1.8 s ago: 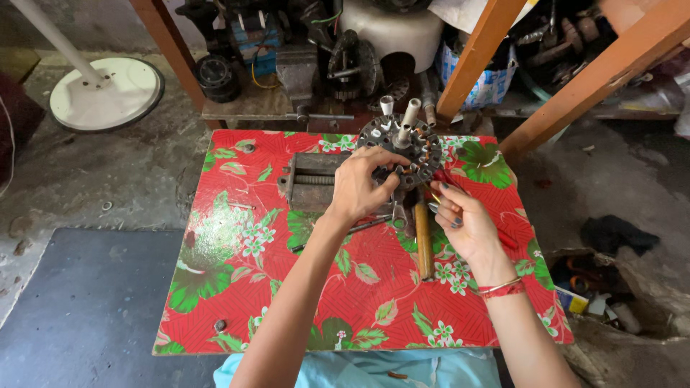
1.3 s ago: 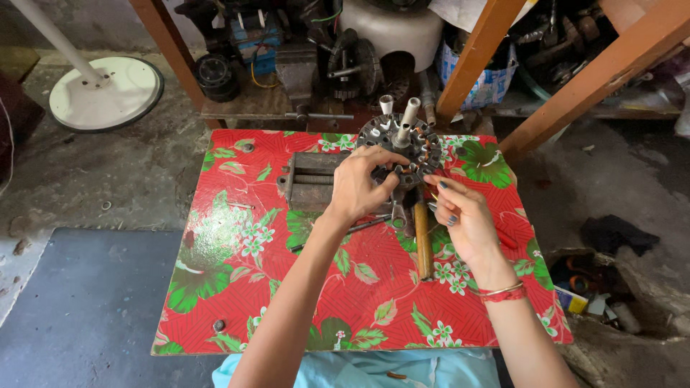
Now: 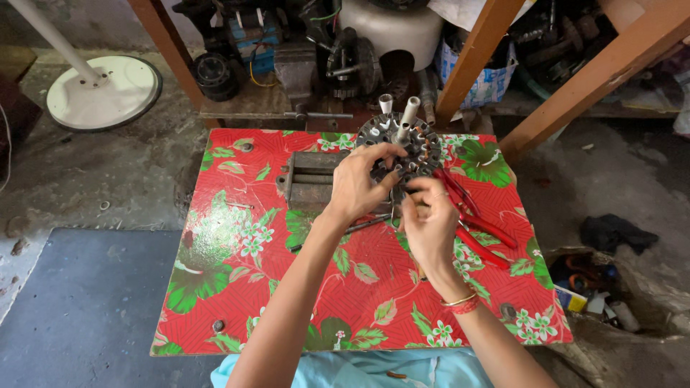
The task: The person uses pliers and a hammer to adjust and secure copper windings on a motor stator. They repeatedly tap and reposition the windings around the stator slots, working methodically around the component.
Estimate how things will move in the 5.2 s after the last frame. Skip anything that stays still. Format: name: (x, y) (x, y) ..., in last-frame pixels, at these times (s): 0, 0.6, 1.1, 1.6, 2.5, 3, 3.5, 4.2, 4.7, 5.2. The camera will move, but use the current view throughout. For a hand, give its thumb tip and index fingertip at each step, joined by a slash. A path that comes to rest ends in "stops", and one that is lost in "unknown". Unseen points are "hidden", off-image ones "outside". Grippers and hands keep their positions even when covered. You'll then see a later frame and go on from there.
thin copper winding wire: (405, 188) (411, 188) (428, 192) (434, 180) (416, 162) (399, 163) (402, 189) (419, 190) (435, 184) (432, 179)
left hand: (395, 177)/(401, 153) (396, 177)/(401, 166) (396, 177)/(403, 165) (397, 175)/(403, 166) (398, 175)/(403, 162) (396, 175)/(398, 147) (394, 178)/(400, 159) (397, 176)/(403, 165) stops
right hand: (404, 198)/(410, 182) (416, 193)/(414, 193) (450, 199)/(443, 206) (461, 183)/(447, 179) (432, 179)/(417, 161) (404, 195)/(397, 164) (406, 199)/(405, 192) (425, 196)/(422, 200) (462, 187)/(449, 193) (461, 179)/(443, 179)

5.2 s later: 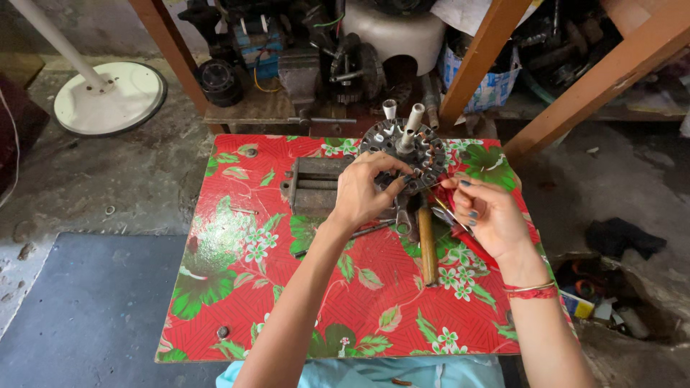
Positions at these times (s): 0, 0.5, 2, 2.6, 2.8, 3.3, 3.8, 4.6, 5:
thin copper winding wire: (436, 183) (415, 176) (438, 190) (436, 187) (433, 185) (420, 175) (413, 167) (411, 185) (405, 194)
left hand: (402, 182)/(407, 172) (416, 178)/(405, 173) (407, 180)/(404, 172) (406, 181)/(403, 172) (406, 180)/(404, 172) (400, 175)/(404, 158) (405, 173)/(405, 160) (401, 185)/(404, 168) (400, 185)/(406, 171)
right hand: (465, 184)/(447, 184) (427, 192)/(416, 180) (470, 197)/(457, 197) (461, 197)/(447, 192) (456, 195)/(441, 187) (436, 187)/(423, 179) (426, 184)/(414, 166) (413, 199)/(413, 186) (409, 208)/(407, 193)

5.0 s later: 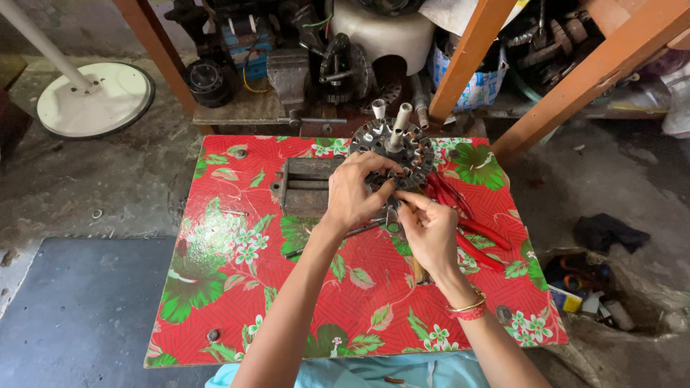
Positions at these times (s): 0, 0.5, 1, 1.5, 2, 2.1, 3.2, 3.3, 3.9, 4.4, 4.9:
thin copper winding wire: (397, 193) (396, 194) (411, 192) (428, 193) (441, 190) (440, 192) (406, 172) (406, 173) (425, 181) (429, 182) (429, 191)
left hand: (391, 184)/(396, 170) (391, 186)/(401, 171) (392, 187)/(402, 172) (391, 188)/(402, 172) (390, 186)/(400, 173) (390, 187)/(401, 173) (407, 181)/(400, 171) (406, 180)/(400, 169) (411, 191)/(400, 171) (403, 198)/(402, 171) (402, 195)/(403, 170)
right hand: (401, 207)/(398, 192) (408, 207)/(399, 196) (417, 199)/(414, 199) (443, 201)/(439, 210) (470, 195)/(457, 200) (462, 202)/(453, 207) (420, 188)/(407, 171) (419, 191)/(408, 173) (451, 198)/(438, 183) (452, 206)/(441, 188) (439, 219)/(437, 193)

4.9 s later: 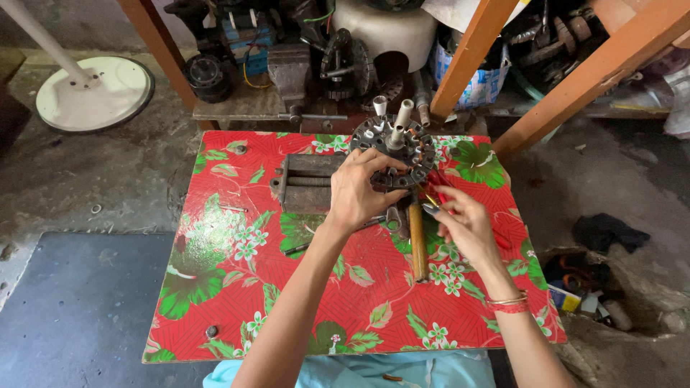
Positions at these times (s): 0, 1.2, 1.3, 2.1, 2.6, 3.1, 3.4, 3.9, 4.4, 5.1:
thin copper winding wire: (429, 189) (422, 177) (416, 172) (396, 166) (398, 187) (402, 192) (416, 188) (414, 181) (404, 167) (398, 191)
left hand: (402, 193)/(403, 167) (402, 193)/(401, 167) (402, 193)/(402, 167) (393, 174)/(399, 157) (386, 175)/(395, 169) (394, 180)/(394, 169) (393, 180)/(394, 169) (393, 179)/(394, 167) (392, 175)/(396, 154) (389, 181)/(397, 161)
right hand: (439, 217)/(437, 191) (427, 183)/(428, 173) (423, 177)/(423, 167) (397, 171)/(399, 163) (406, 200)/(400, 189) (409, 202)/(404, 192) (420, 194)/(416, 195) (427, 188)/(416, 184) (414, 187)/(405, 167) (394, 194)/(412, 180)

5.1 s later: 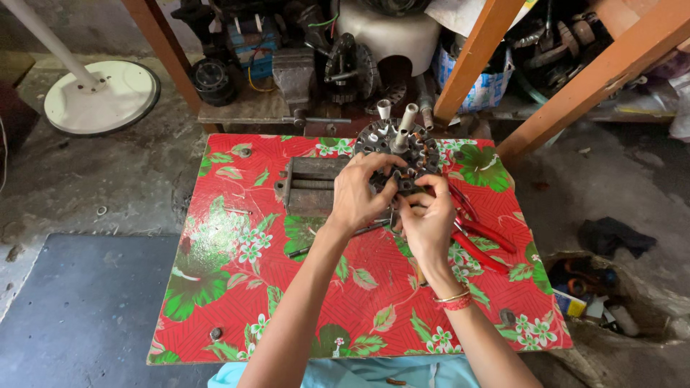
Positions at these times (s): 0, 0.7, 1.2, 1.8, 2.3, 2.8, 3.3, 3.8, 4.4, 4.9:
thin copper winding wire: (401, 194) (426, 194) (425, 189) (413, 180) (408, 169) (408, 183) (405, 200) (403, 203) (395, 202) (400, 194)
right hand: (398, 197)/(416, 183) (437, 198)/(435, 211) (448, 199)/(430, 191) (429, 186)/(414, 183) (421, 180)/(408, 168) (408, 202)/(410, 182) (409, 209)/(407, 206) (409, 208)/(405, 211) (403, 212)/(399, 200) (416, 203)/(404, 190)

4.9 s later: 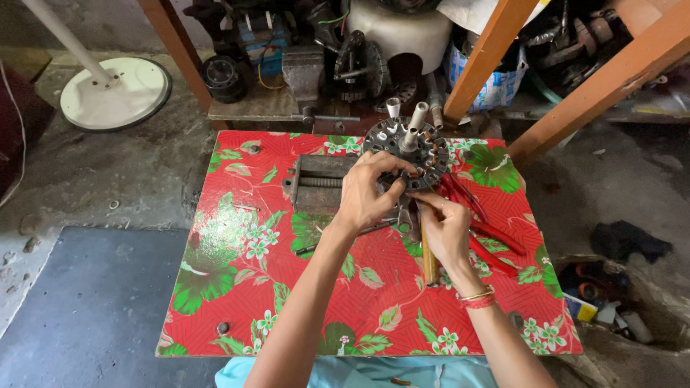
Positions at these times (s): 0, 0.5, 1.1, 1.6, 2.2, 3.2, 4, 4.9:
thin copper winding wire: (408, 193) (407, 197) (428, 193) (433, 190) (419, 176) (411, 193) (409, 201) (402, 227)
left hand: (398, 187)/(410, 171) (399, 178)/(412, 168) (399, 178)/(410, 167) (399, 181)/(409, 169) (398, 181)/(409, 168) (403, 185)/(412, 164) (399, 182)/(410, 169) (397, 202)/(405, 188)
right hand: (424, 202)/(412, 190) (371, 266)/(380, 247) (433, 203)/(438, 198) (440, 193)/(434, 195) (432, 192)/(421, 181) (412, 205)/(413, 188) (409, 212)/(409, 204) (405, 232)/(407, 223)

